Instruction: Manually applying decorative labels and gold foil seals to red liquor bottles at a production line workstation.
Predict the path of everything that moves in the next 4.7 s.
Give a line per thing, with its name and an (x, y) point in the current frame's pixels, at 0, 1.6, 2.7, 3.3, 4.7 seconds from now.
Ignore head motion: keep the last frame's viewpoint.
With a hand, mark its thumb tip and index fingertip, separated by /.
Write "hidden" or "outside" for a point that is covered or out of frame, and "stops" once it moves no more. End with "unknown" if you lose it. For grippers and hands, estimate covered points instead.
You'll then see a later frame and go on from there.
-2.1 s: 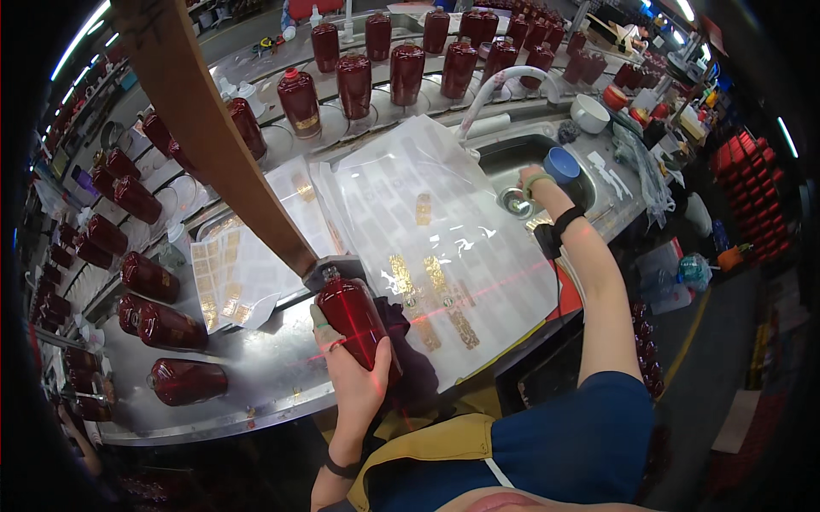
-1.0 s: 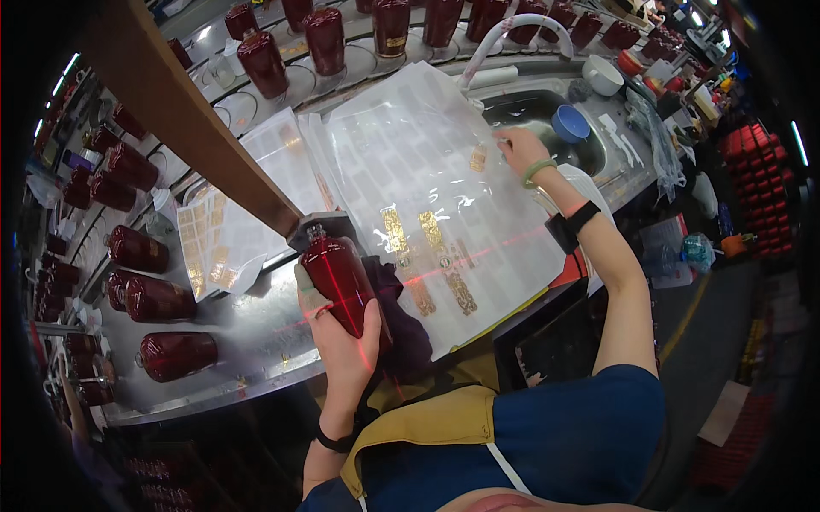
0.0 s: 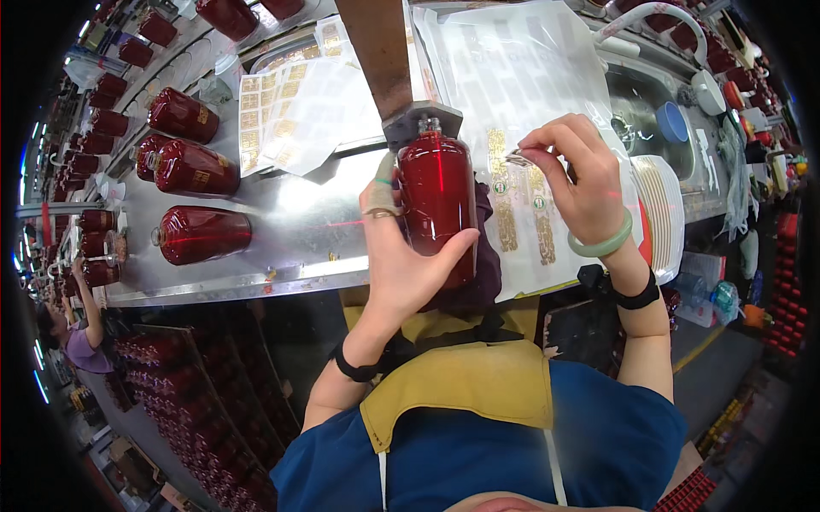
gold character decal: (520, 157) (432, 183) (432, 177) (435, 178) (432, 184)
dark green squeegee card: hidden (489, 158) (488, 152) (498, 189) (414, 149)
left hand: (460, 229)/(387, 159) (448, 219)/(402, 161) (448, 216)/(404, 160) unknown
right hand: (531, 151)/(532, 145) (434, 164)/(447, 146) (433, 159)/(446, 142) (446, 188)/(465, 145) (435, 131)/(417, 113)

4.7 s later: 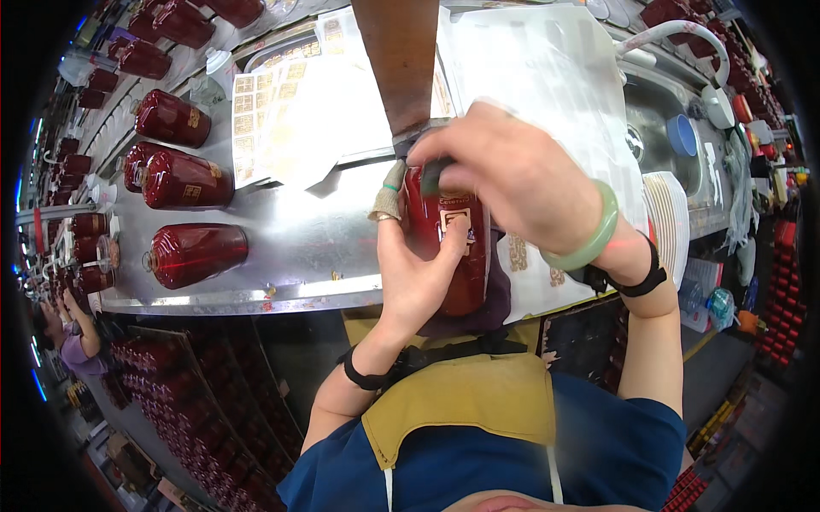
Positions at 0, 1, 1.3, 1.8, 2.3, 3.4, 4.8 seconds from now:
dark green squeegee card: (433, 177) (509, 223) (454, 191) (452, 270) hidden hidden (530, 199)
left hand: (461, 218)/(411, 168) (455, 242)/(408, 181) (404, 235)/(380, 187) (317, 237)/(347, 186) (320, 233)/(355, 187) (410, 229)/(412, 184) (312, 164)/(309, 163)
right hand: (456, 156)/(438, 136) (474, 235)/(489, 169) (477, 236)/(459, 223) (478, 286)/(464, 293) (439, 276)/(419, 268) (473, 198)/(448, 182) (535, 197)/(540, 179)

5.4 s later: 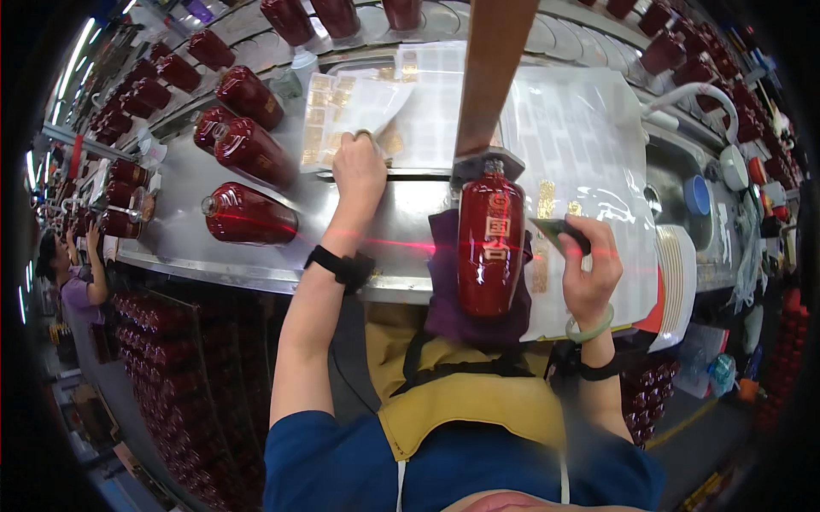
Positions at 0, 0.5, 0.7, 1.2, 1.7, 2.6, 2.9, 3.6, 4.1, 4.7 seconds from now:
gold band decal with green emblem: hidden hidden (566, 253) (599, 203) (598, 203) (545, 219) (498, 244) (482, 265) stops
dark green squeegee card: (559, 233) (603, 240) hidden hidden hidden (661, 222) (604, 251) (550, 276) stops
left hand: (370, 152)/(365, 147) (426, 218)/(411, 172) (433, 229)/(425, 187) (427, 229)/(418, 192) (442, 227)/(431, 193) (535, 230)/(550, 199) (476, 259)/(491, 225) (451, 254)/(442, 247) (452, 264)/(442, 227) (452, 264)/(443, 229)
right hand: (567, 234)/(573, 218) (598, 237)/(593, 215) (591, 254)/(577, 227) (659, 176)/(655, 166) (624, 188)/(639, 175) (605, 236)/(618, 235) (558, 263)/(560, 248) (519, 270)/(522, 271) (516, 268)/(516, 273) (514, 268)/(514, 274)

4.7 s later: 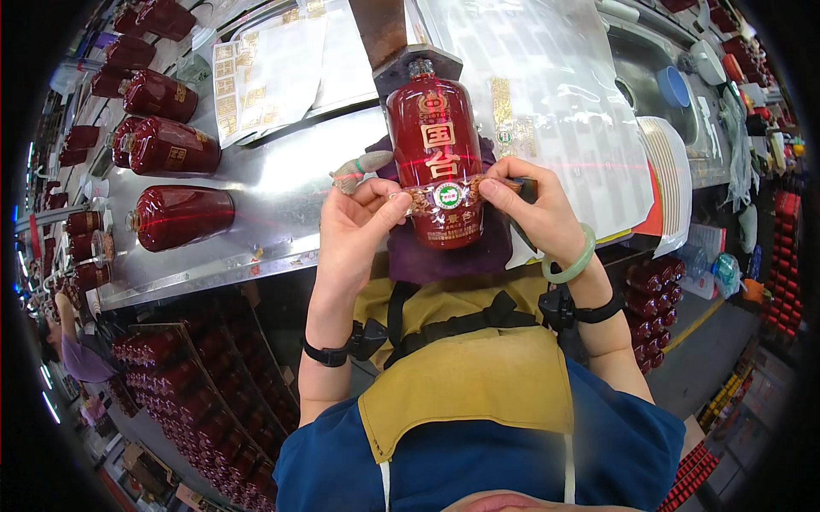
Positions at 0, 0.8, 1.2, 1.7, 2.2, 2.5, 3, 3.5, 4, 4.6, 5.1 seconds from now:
right hand: (480, 187)/(482, 195) (481, 188)/(481, 194) (480, 189)/(482, 194) (480, 189)/(482, 194) (481, 190)/(483, 195) (480, 190)/(484, 195) (482, 190)/(489, 194) (484, 185)/(490, 191) (484, 180)/(487, 166) (462, 214)/(475, 155) (464, 219)/(474, 159)

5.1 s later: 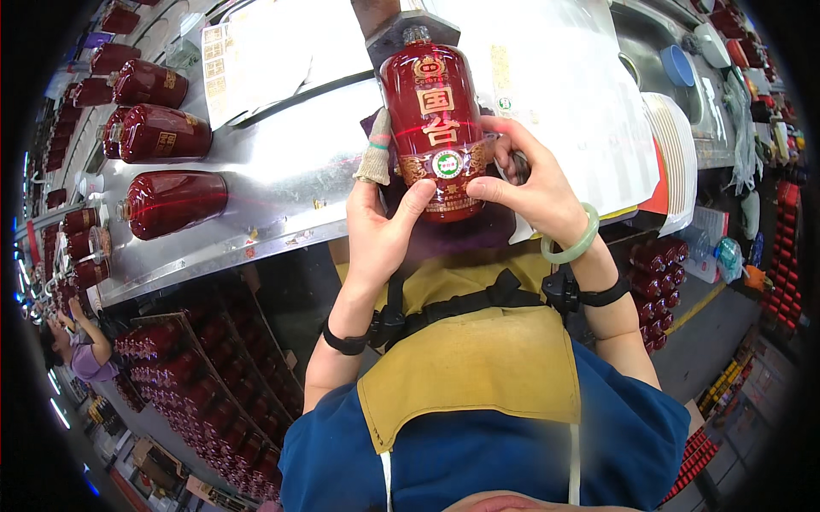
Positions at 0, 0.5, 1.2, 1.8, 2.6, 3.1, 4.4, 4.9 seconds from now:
gold character decal: (434, 100) (436, 99) (431, 99) (436, 98) hidden hidden (395, 111) (390, 109)
dark green squeegee card: (518, 164) (482, 175) (519, 173) (497, 186) (514, 159) (503, 160) stops
left hand: (430, 181)/(390, 129) (341, 191)/(367, 124) (462, 236)/(394, 172) (460, 223)/(423, 169) (440, 208)/(399, 153) (438, 202)/(407, 154) (447, 204)/(399, 148) (450, 202)/(417, 153)
right hand: (465, 192)/(474, 130) (482, 241)/(465, 221) (528, 156)/(524, 129) (449, 205)/(483, 108) (469, 164)/(475, 120) (453, 171)/(473, 115) stops

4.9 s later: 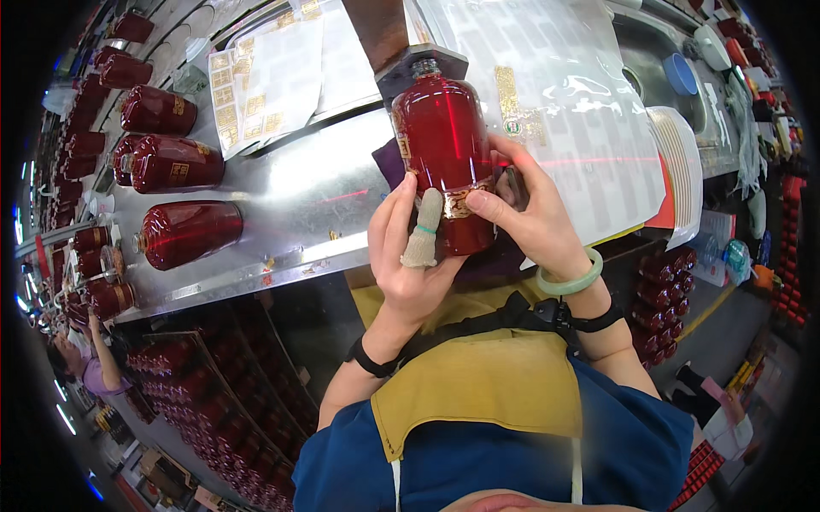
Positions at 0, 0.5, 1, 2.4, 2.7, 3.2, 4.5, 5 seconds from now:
gold character decal: (402, 141) hidden hidden (424, 147) (466, 135) hidden hidden hidden
gold band decal with green emblem: (459, 202) (448, 203) (449, 204) (440, 206) (474, 196) (455, 202) stops
dark green squeegee card: (510, 187) (516, 186) (516, 187) (487, 237) (467, 267) (523, 186) (506, 188) (485, 242)
left hand: (463, 230)/(431, 187) (450, 235)/(415, 186) (455, 238)/(419, 188) (468, 231)/(405, 164) (458, 231)/(403, 163) (471, 243)/(395, 155) (428, 195)/(403, 148) (446, 232)/(415, 170)
right hand: (468, 199)/(482, 140) (473, 197)/(489, 138) (472, 198)/(486, 139) (503, 257)/(483, 254) (498, 278)/(475, 278) (523, 194)/(528, 183) (513, 208)/(504, 204) (504, 263)/(481, 258)

